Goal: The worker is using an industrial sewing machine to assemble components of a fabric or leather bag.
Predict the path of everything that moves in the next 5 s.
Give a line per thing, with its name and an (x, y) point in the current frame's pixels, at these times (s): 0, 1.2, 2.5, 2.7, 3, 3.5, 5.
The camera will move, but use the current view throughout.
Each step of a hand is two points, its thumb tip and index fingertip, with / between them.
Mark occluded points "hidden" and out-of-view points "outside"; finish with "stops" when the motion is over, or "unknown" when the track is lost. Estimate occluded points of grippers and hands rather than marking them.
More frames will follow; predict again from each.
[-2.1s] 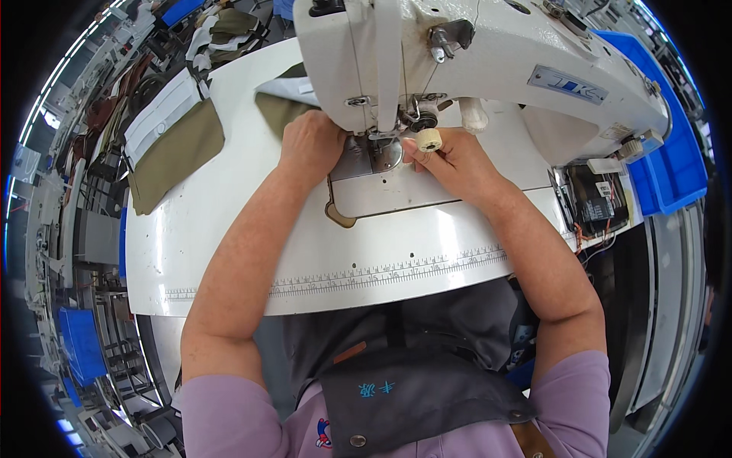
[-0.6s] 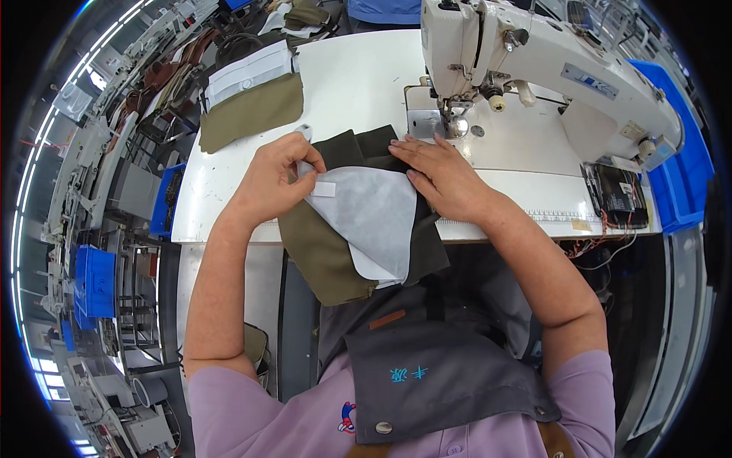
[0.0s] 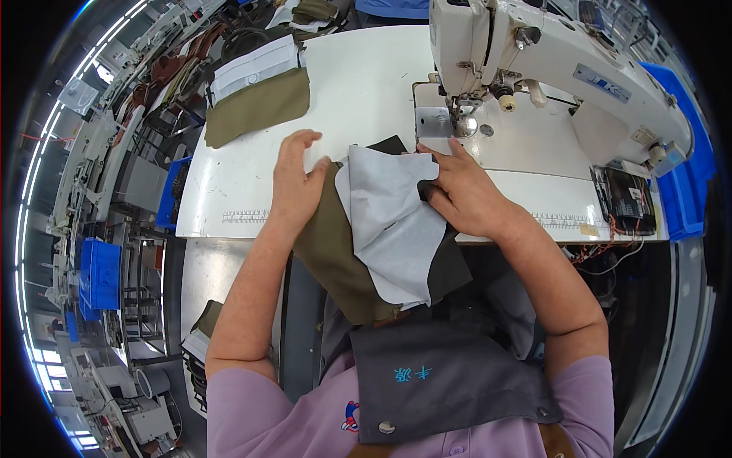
dark olive bag panel with handle and white lining: (383, 227) (389, 229) (428, 215) (433, 232) (457, 262) (446, 260) (439, 262)
left hand: (330, 153)/(322, 135) (338, 178)/(336, 184) (393, 162)/(381, 167) (403, 184)/(390, 187) (444, 226)/(435, 225) (434, 228)/(428, 225) (422, 244)/(413, 222)
right hand: (433, 191)/(420, 172) (442, 191)/(422, 175) (402, 316)/(387, 292) (458, 368)/(436, 355) (472, 221)/(479, 216) (460, 234)/(465, 225) (449, 245)/(461, 237)

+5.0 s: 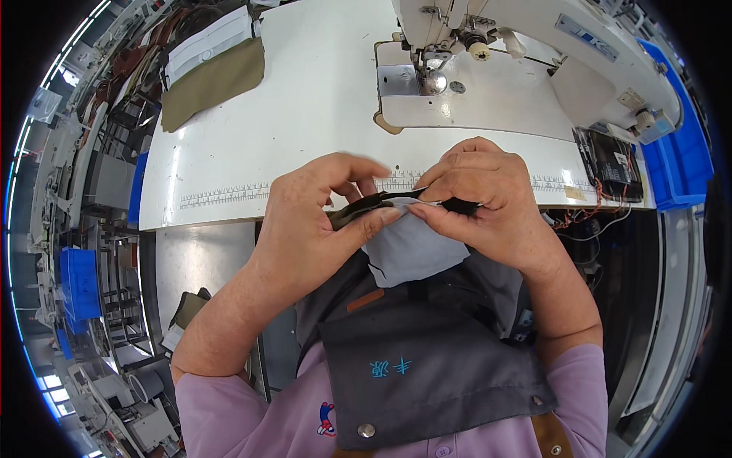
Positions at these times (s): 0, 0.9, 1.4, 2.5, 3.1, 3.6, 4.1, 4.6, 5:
dark olive bag panel with handle and white lining: (409, 231) (401, 227) (403, 237) (403, 219) (427, 194) (429, 180) (431, 176) stops
left hand: (388, 211)/(376, 188) (368, 188)/(359, 188) (387, 200)/(375, 197) (390, 169)/(383, 159) (410, 111)/(401, 99) (403, 89)/(405, 81) (415, 122)/(423, 102) stops
right hand: (419, 212)/(433, 202) (425, 209)/(446, 205) (424, 197)/(440, 180) (431, 169)/(434, 162) (452, 117)/(433, 106) (455, 109)/(436, 98) (452, 103)/(435, 94) stops

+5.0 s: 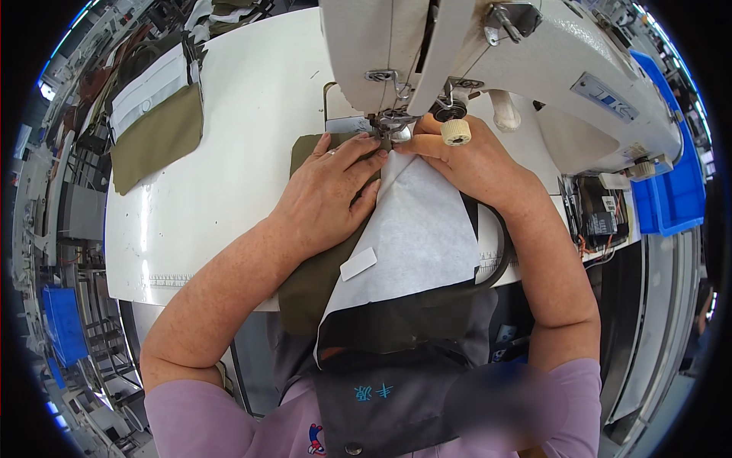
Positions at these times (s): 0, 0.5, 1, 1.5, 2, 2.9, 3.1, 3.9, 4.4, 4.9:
dark olive bag panel with handle and white lining: (387, 246) (379, 234) (313, 193) (294, 166) (292, 162) (293, 158) (292, 155) (294, 161) (292, 160) (288, 155)
left hand: (368, 184)/(383, 156) (367, 173)/(379, 148) (315, 142)/(321, 128) (360, 201)/(375, 157) (366, 205)/(375, 152) (350, 148)/(350, 117) (351, 165)/(345, 126) (360, 156)/(363, 145) (362, 169)/(372, 162) (369, 170)/(377, 162)
right hand: (413, 155)/(398, 144) (419, 149)/(404, 138) (389, 183)/(388, 158) (405, 175)/(398, 156) (408, 173)/(397, 153) (397, 167)/(393, 154) (399, 168)/(395, 157) (406, 171)/(403, 163) (410, 171)/(402, 163) (411, 170)/(397, 158)

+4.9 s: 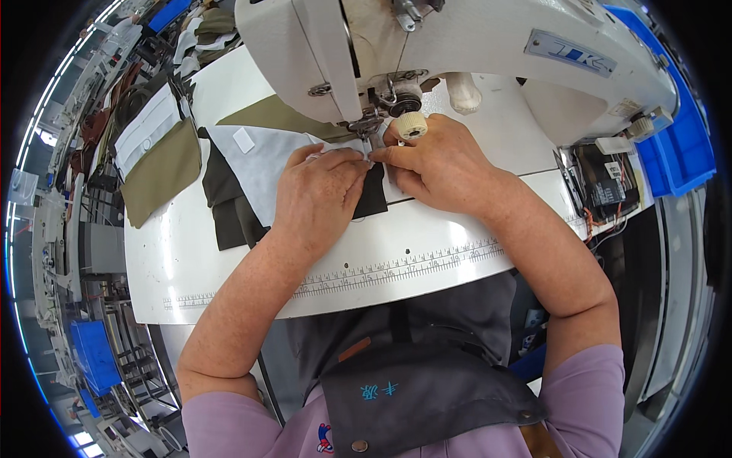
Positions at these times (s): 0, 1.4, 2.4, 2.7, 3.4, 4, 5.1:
dark olive bag panel with handle and white lining: (280, 172) (279, 165) (235, 318) (291, 319) (350, 300) (335, 295) (349, 293)
left hand: (359, 174)/(365, 165) (354, 169)/(360, 163) (187, 255)/(175, 242) (215, 291)/(209, 276) (267, 297)/(269, 304) (258, 315)/(262, 295) (285, 330)/(263, 322)
right hand: (400, 167)/(384, 158) (415, 89)/(406, 112) (381, 328)/(351, 247) (410, 254)/(403, 253) (369, 207)/(374, 193) (355, 235)/(349, 211) (412, 275)/(425, 271)

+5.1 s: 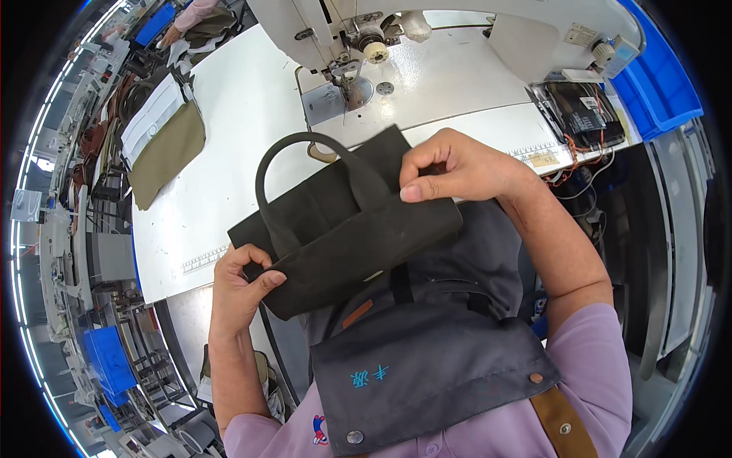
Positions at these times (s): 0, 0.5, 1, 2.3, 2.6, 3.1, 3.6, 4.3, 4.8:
dark olive bag panel with handle and white lining: (345, 226) (361, 218) (355, 227) (339, 220) (343, 223) (342, 209) (342, 209) (349, 214) (356, 220)
left hand: (287, 277)/(267, 274) (312, 295)/(297, 295) (279, 291)/(263, 298) (252, 274)/(235, 268) (252, 270)/(228, 248) (248, 237)/(249, 210) (266, 246)/(264, 218) (296, 249)/(289, 223) (307, 249)/(296, 225)
right hand: (401, 192)/(414, 194) (406, 175)/(428, 182) (411, 198)/(431, 197) (423, 206)/(431, 177) (423, 211)/(427, 176) (448, 160)/(456, 149) (416, 211)/(398, 150) (346, 226)/(337, 187) (335, 242)/(325, 216)

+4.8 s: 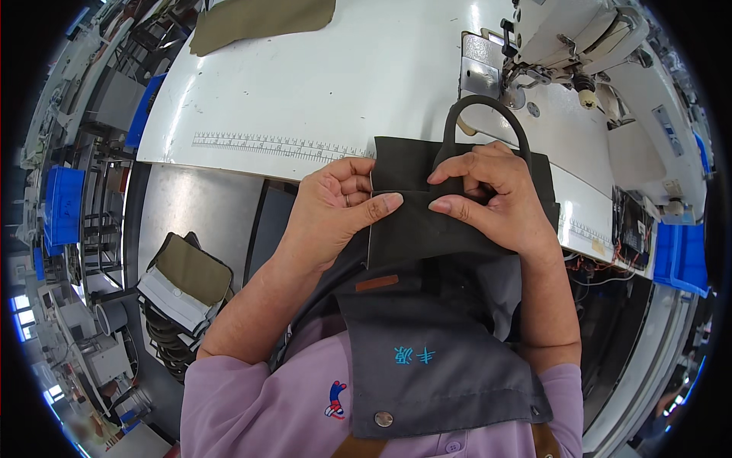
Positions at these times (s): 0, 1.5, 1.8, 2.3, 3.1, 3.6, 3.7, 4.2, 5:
dark olive bag panel with handle and white lining: (457, 200) (385, 154) (379, 158) (364, 149) (373, 156) (375, 151) (375, 148) (366, 149) (368, 149)
left hand: (395, 199)/(387, 167) (299, 111)/(290, 118) (340, 117)/(309, 59) (220, 62)/(233, 55) (334, 152)/(300, 85) (338, 150)/(309, 93) (369, 164)/(351, 108) (426, 173)/(421, 165) (427, 173)/(422, 166)
right hand: (433, 210)/(442, 180) (497, 201)/(502, 164) (509, 193)/(516, 161) (511, 194)/(514, 169) (449, 234)/(455, 186) (449, 227)/(467, 167) (447, 227)/(468, 165) (444, 226)/(460, 167) (448, 228)/(466, 164)

